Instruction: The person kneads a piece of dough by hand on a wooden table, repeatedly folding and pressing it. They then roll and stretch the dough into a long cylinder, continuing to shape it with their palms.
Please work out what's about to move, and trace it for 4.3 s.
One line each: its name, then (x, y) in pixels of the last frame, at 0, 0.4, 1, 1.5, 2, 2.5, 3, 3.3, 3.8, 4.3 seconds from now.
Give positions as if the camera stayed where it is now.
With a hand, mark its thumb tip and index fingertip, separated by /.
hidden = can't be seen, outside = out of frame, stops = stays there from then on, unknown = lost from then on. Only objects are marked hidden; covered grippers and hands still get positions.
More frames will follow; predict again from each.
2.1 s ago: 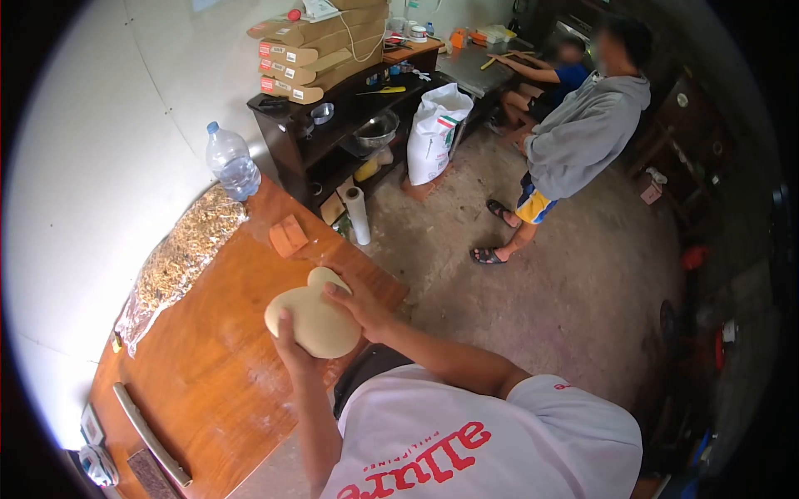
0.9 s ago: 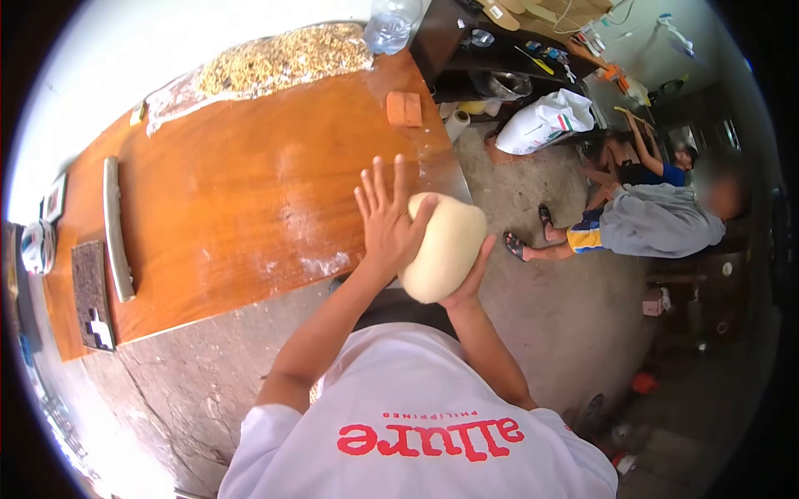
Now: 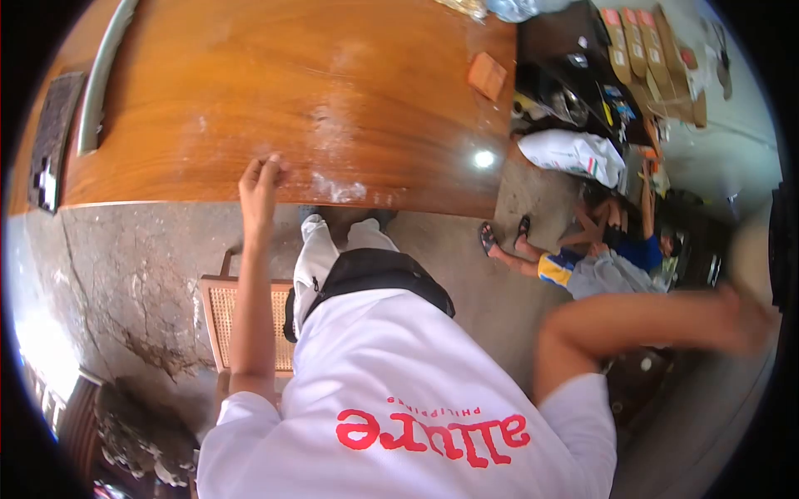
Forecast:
pale piece of dough: (449, 151) (426, 109) (428, 114) (430, 119) (433, 108) (431, 90) (432, 78) (427, 86) (434, 65) (438, 66)
left hand: (276, 157)/(284, 157) (291, 171)/(295, 175) (427, 125)/(428, 112) (427, 108)/(419, 102) (432, 87)/(421, 90) (422, 68)/(412, 71) (430, 56)/(422, 57) (424, 54)/(415, 58) (442, 34)/(428, 42) (441, 39)/(428, 48)
right hand: (724, 286)/(758, 251) (464, 240)/(463, 244) (431, 120)/(435, 109) (428, 115)/(427, 115) (434, 90)/(434, 96) (428, 66)/(429, 77) (445, 50)/(440, 59) (435, 57)/(431, 71) (449, 34)/(441, 48) (450, 41)/(440, 54)

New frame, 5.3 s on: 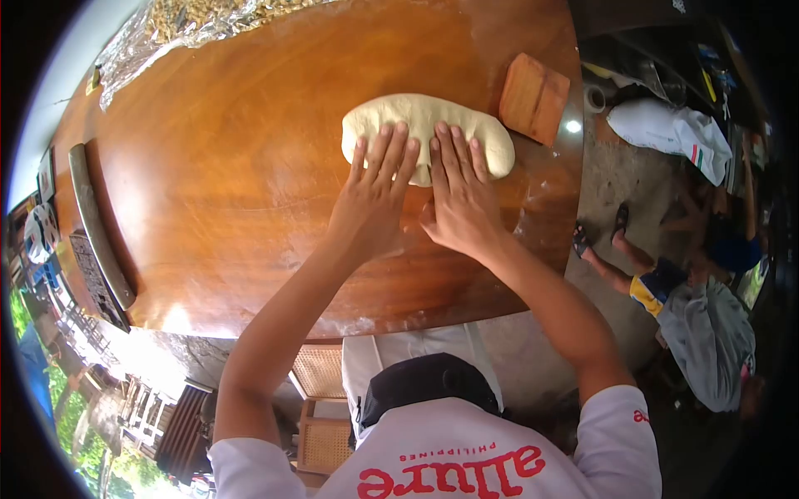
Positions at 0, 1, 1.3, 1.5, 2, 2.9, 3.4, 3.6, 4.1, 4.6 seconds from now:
pale piece of dough: (427, 137) (434, 154) (431, 160) (424, 123) (441, 169) (434, 229) (428, 238) (430, 179) (432, 188) (428, 211)
left hand: (418, 214)/(412, 136) (427, 125)/(418, 101) (424, 163)/(418, 144) (410, 77)/(401, 88) (429, 167)/(425, 176) (418, 198)/(416, 189) (426, 242)/(426, 234) (429, 134)/(417, 149) (433, 148)/(422, 156) (429, 194)/(417, 196)
right hand: (422, 203)/(434, 141) (433, 138)/(433, 101) (432, 169)/(432, 149) (424, 86)/(432, 93) (451, 182)/(459, 181) (454, 203)/(459, 190) (440, 239)/(447, 246) (448, 134)/(454, 154) (447, 146)/(453, 159) (441, 193)/(448, 200)

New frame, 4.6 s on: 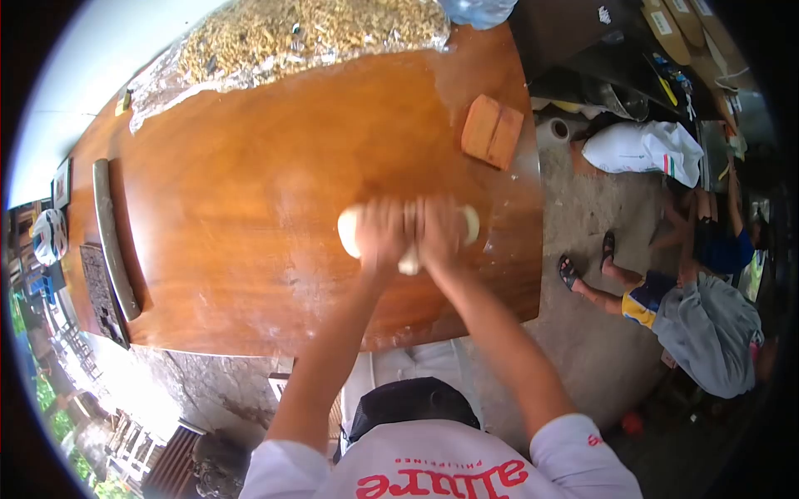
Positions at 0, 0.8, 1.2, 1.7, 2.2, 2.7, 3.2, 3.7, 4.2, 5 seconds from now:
pale piece of dough: (408, 232) (409, 245) (409, 264) (411, 272) (409, 293) (407, 255) (405, 249) (400, 259) (399, 268) (404, 263)
left hand: (407, 216)/(398, 220) (413, 276)/(408, 259) (410, 322)/(405, 292) (391, 324)/(388, 294) (406, 302)/(400, 276) (400, 236)/(388, 231) (400, 217)/(389, 217) (398, 264)/(388, 263) (394, 282)/(388, 278) (401, 286)/(395, 285)
right hand: (416, 212)/(422, 219) (424, 254)/(429, 255) (421, 313)/(428, 286) (465, 298)/(463, 278) (417, 303)/(424, 275) (413, 237)/(423, 232) (412, 215)/(415, 214) (406, 257)/(410, 253) (401, 279)/(405, 276) (405, 287)/(409, 279)

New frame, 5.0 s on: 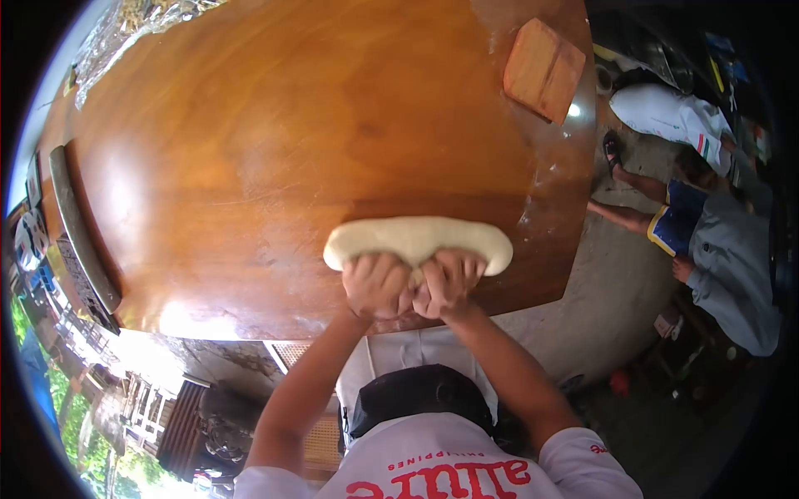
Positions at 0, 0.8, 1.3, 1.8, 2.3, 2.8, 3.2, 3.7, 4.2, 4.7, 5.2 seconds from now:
pale piece of dough: (418, 245) (437, 224) (437, 228) (447, 235) (455, 240) (436, 221) (423, 220) (427, 215) (429, 217) (427, 157) (420, 169)
left hand: (412, 272)/(403, 267) (444, 230)/(411, 171) (451, 217)/(411, 163) (433, 285)/(428, 232) (440, 305)/(436, 252) (414, 259)/(419, 217) (405, 246)/(413, 229) (412, 250)/(400, 205) (436, 268)/(433, 212) (424, 98)/(404, 43) (415, 134)/(407, 114)
right hand: (418, 274)/(423, 261) (431, 237)/(430, 183) (437, 224)/(432, 176) (470, 247)/(473, 209) (479, 269)/(479, 241) (426, 262)/(428, 216) (436, 250)/(428, 222) (417, 239)/(419, 198) (434, 261)/(446, 205) (435, 105)/(455, 65) (427, 139)/(443, 121)

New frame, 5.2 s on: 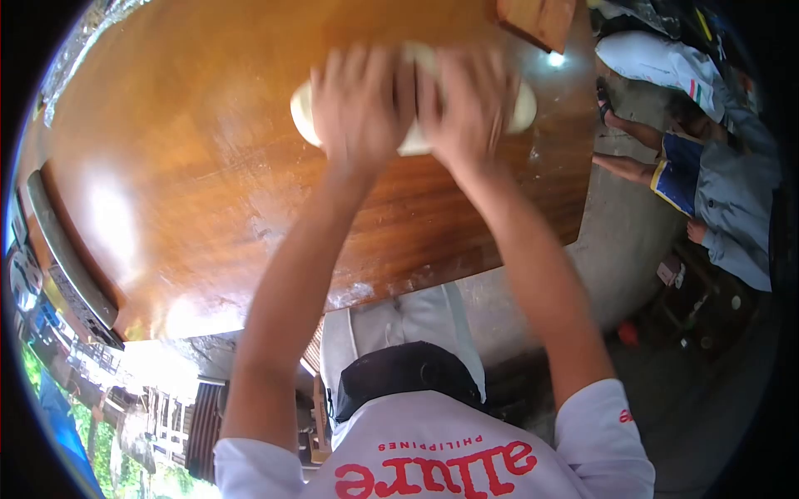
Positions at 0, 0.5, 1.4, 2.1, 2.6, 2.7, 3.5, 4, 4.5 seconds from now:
pale piece of dough: (413, 104) (406, 96) (403, 76) (436, 150) (426, 104) (432, 123) (438, 122) (440, 170) (413, 108)
left hand: (402, 70)/(390, 50) (402, 62)/(383, 7) (397, 6)/outside (420, 218)/(403, 162) (358, 12)/outside (361, 57)/(336, 23) (370, 47)/(340, 8) (422, 250)/(394, 185) (431, 107)/(381, 44)
right hand: (416, 76)/(432, 55) (401, 67)/(414, 58) (426, 8)/outside (413, 215)/(431, 155) (410, 9)/outside (397, 58)/(433, 5) (400, 56)/(446, 6) (408, 198)/(425, 146) (402, 53)/(419, 4)

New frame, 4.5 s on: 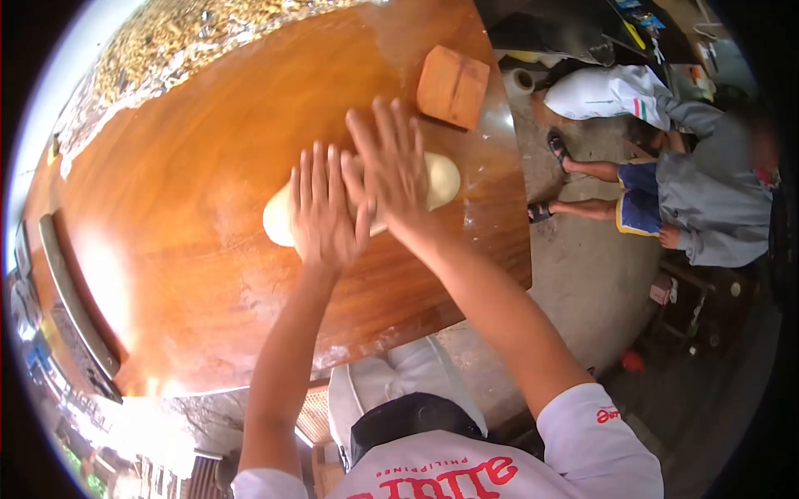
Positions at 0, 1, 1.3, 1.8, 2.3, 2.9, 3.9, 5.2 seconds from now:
pale piece of dough: (361, 200) (370, 214) (381, 228) (399, 279) (365, 220) (361, 214) (377, 230) (359, 244)
left hand: (372, 198)/(334, 152) (417, 167)/(377, 128) (403, 206)/(367, 171) (425, 316)/(405, 288) (331, 214)/(309, 176) (297, 200)/(282, 166) (346, 277)/(309, 244) (294, 322)/(290, 311)
right hand: (349, 158)/(358, 116) (411, 169)/(411, 138) (419, 237)/(420, 198) (436, 309)/(445, 281) (399, 195)/(408, 177) (403, 199)/(413, 168) (355, 272)/(359, 236) (371, 269)/(371, 232)

